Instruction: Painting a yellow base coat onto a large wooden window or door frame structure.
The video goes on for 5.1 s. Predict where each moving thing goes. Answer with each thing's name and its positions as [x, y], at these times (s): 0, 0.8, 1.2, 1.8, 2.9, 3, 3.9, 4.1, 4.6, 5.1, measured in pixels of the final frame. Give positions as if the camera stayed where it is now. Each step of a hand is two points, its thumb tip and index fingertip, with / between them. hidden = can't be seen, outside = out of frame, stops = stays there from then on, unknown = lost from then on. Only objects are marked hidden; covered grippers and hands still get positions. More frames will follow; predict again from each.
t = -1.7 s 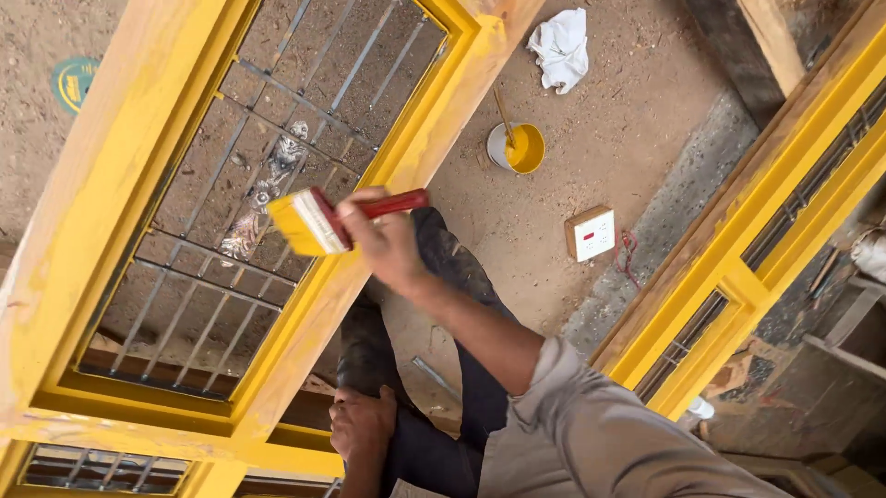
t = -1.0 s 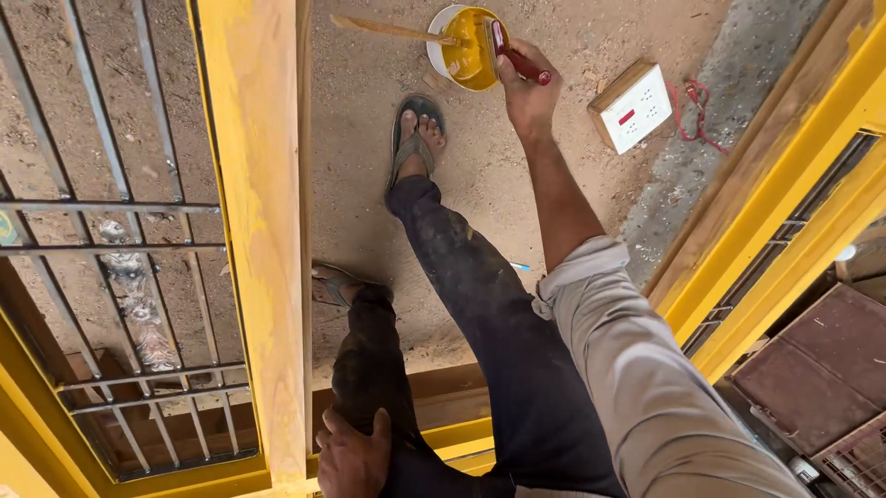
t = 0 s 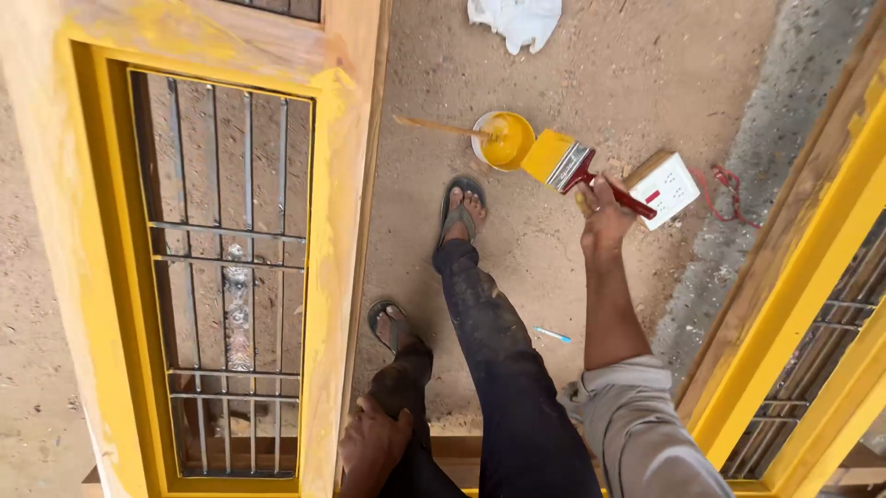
red-handled paintbrush: [579, 170] outside outside hidden hidden hidden hidden hidden hidden hidden
left hand: [408, 409]/[360, 403] [377, 429]/[346, 419] [432, 406]/[407, 395] [424, 324]/[411, 322] outside outside outside outside outside outside
right hand: [599, 178]/[603, 172] outside unknown

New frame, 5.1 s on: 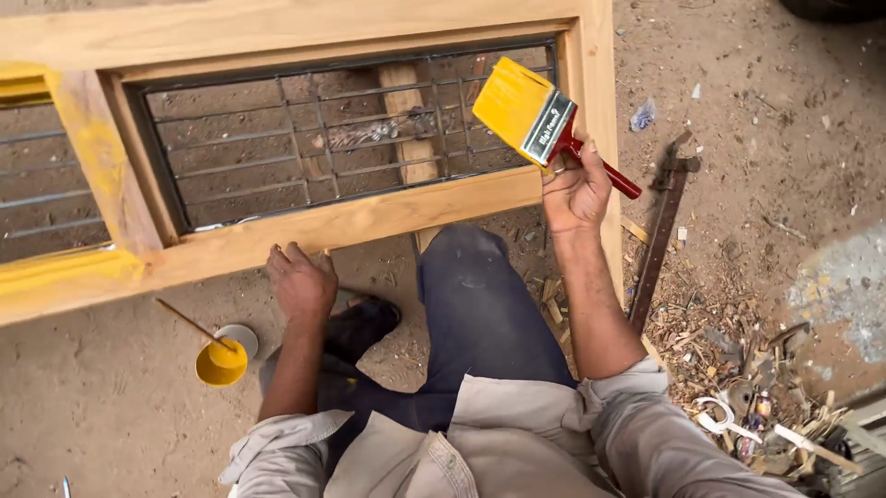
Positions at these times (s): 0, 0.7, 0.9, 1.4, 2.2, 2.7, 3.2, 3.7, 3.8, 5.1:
red-handled paintbrush: [554, 133] [559, 86] [557, 75] [536, 82] [564, 73] [565, 62] [543, 54] [561, 59] [562, 53] [549, 67]
left hand: [326, 256]/[289, 245] [334, 202]/[313, 196] [329, 205]/[312, 206] [322, 207]/[306, 207] [322, 203]/[306, 209] [324, 205]/[309, 209] [320, 210]/[306, 213] [322, 207]/[305, 210] [323, 208]/[308, 212] [330, 207]/[317, 210]
right hand: [591, 145]/[581, 136] [567, 100]/[571, 95] [565, 87]/[568, 83] [538, 95]/[539, 89] [563, 91]/[565, 85] [561, 70]/[564, 64] [545, 58]/[549, 52] [552, 60]/[559, 54] [545, 56]/[551, 49] [550, 72]/[552, 66]

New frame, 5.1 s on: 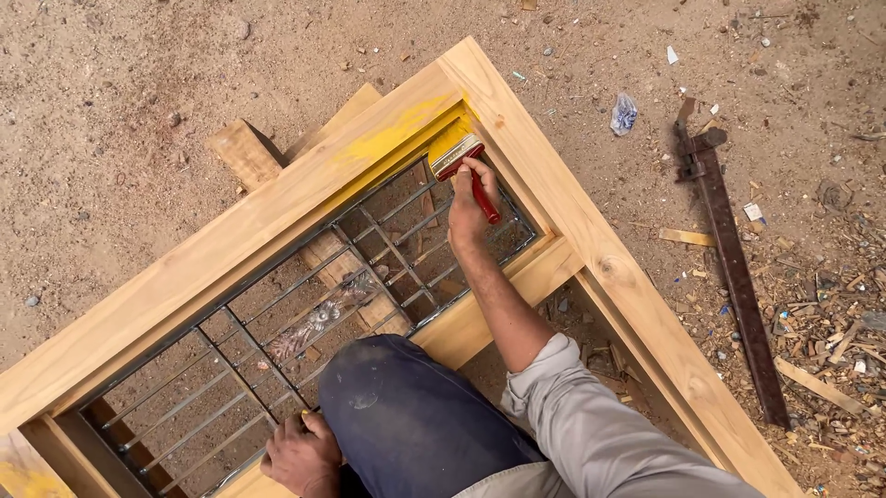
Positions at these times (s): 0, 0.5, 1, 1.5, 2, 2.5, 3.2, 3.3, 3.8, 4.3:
red-handled paintbrush: [461, 162] [468, 148] [477, 153] [443, 143] [465, 147] [337, 258] [324, 234] [300, 261] [326, 208] hidden
left hand: [306, 414]/[299, 418] [308, 416]/[298, 418] [306, 418]/[296, 421] [306, 416]/[300, 416] [308, 415]/[301, 418] [314, 412]/[303, 415] [307, 408]/[304, 411] [313, 398]/[306, 400] [293, 412]/[274, 410] outside
right hand: [464, 166]/[465, 158] [473, 158]/[473, 150] [480, 164]/[480, 155] [429, 160]/[434, 147] [455, 171]/[458, 161] [349, 281]/[343, 274] [324, 252]/[318, 242] [324, 261]/[313, 256] [343, 211]/[344, 192] unknown

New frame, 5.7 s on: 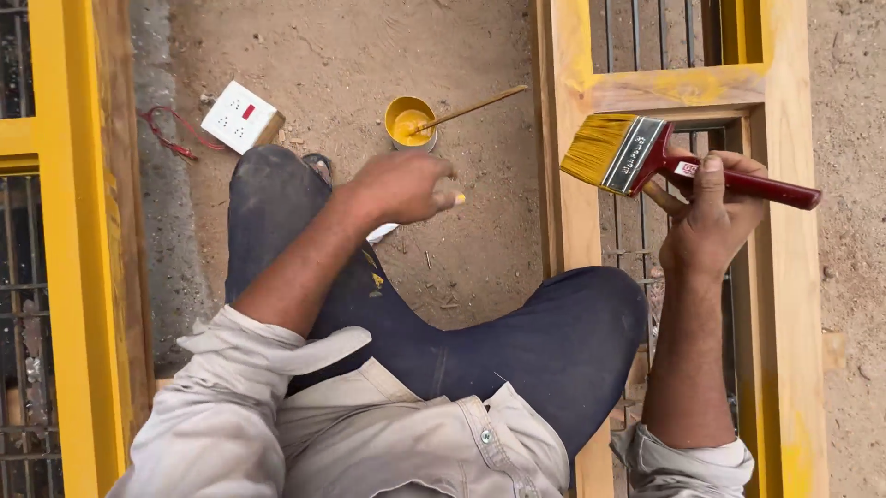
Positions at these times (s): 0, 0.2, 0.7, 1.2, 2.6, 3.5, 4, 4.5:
red-handled paintbrush: [664, 160] [643, 126] [438, 83] [396, 115] [518, 73] [734, 273] [738, 445] [751, 326]
left hand: [456, 195]/[449, 171] [383, 61]/[375, 58] [333, 64]/[324, 60] [312, 59]/[309, 55] [328, 63]/[322, 64] unknown
right hand: [724, 158]/[730, 156] [679, 118]/[690, 117] [448, 72]/[458, 65] [398, 118]/[402, 111] [548, 101]/[542, 99] [733, 298]/[737, 300] [733, 441]/[738, 446] [742, 327]/[747, 323]

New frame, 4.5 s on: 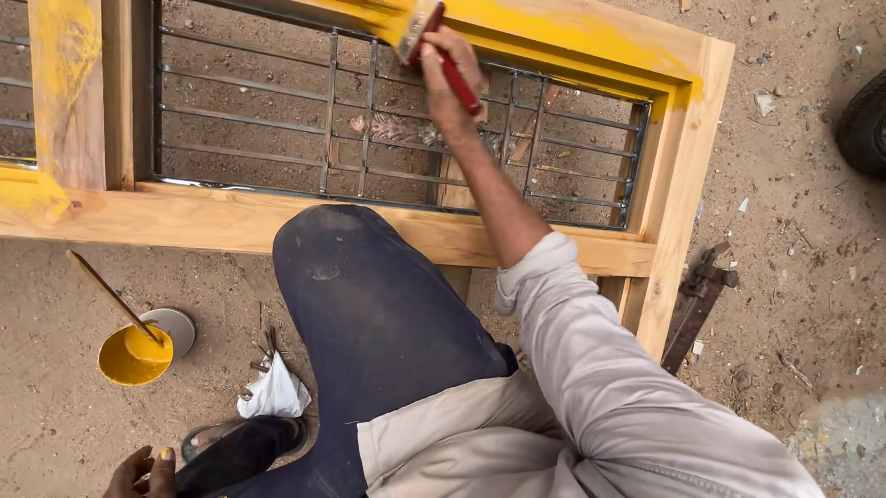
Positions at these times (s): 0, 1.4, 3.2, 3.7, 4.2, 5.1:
red-handled paintbrush: [431, 37] [401, 66] [667, 139] [223, 64] [682, 135] [306, 41]
right hand: [430, 48]/[427, 41] [405, 82]/[398, 74] [665, 144]/[671, 139] [240, 92]/[234, 81] [666, 144]/[668, 139] [309, 72]/[301, 65]

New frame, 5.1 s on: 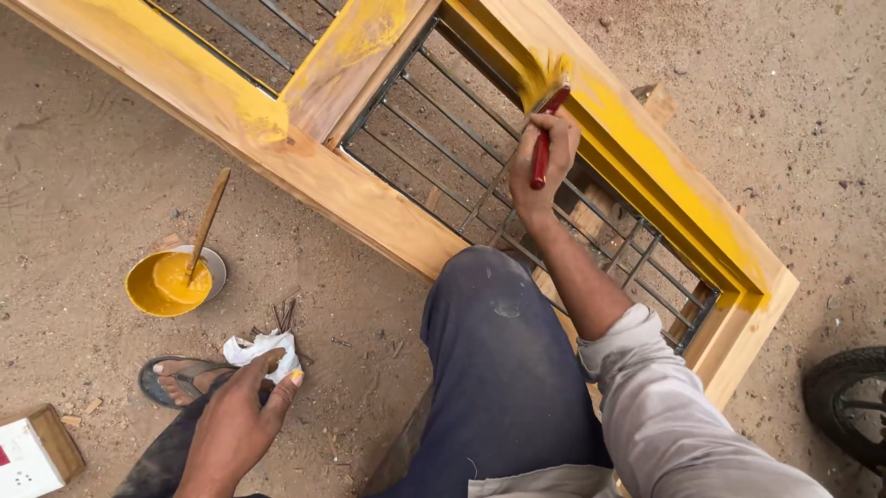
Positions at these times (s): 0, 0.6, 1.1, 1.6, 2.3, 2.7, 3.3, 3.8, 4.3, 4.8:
red-handled paintbrush: [551, 108] [544, 119] [276, 296] [285, 326] [279, 325] [291, 319] [291, 310] [293, 302] [293, 300] [308, 289]
wooden stirring stick: [208, 224] [208, 224] [208, 224] [194, 241] [91, 320] [91, 333] [131, 327] [108, 330] [133, 324] [120, 334]
left hand: [295, 376]/[275, 354] [314, 373]/[297, 357] [196, 307]/[191, 290] [203, 227]/[206, 225] [83, 315]/[76, 318] [93, 322]/[84, 326] [133, 313]/[125, 316] [98, 325]/[90, 325] [127, 314]/[118, 313] [99, 329]/[95, 332]
right hand: [533, 128]/[535, 121] [562, 132]/[568, 119] [275, 290]/[278, 268] [281, 332]/[287, 318] [279, 326]/[277, 314] [288, 320]/[288, 309] [292, 308]/[292, 297] [293, 301]/[294, 288] [294, 298]/[296, 285] [301, 281]/[303, 268]

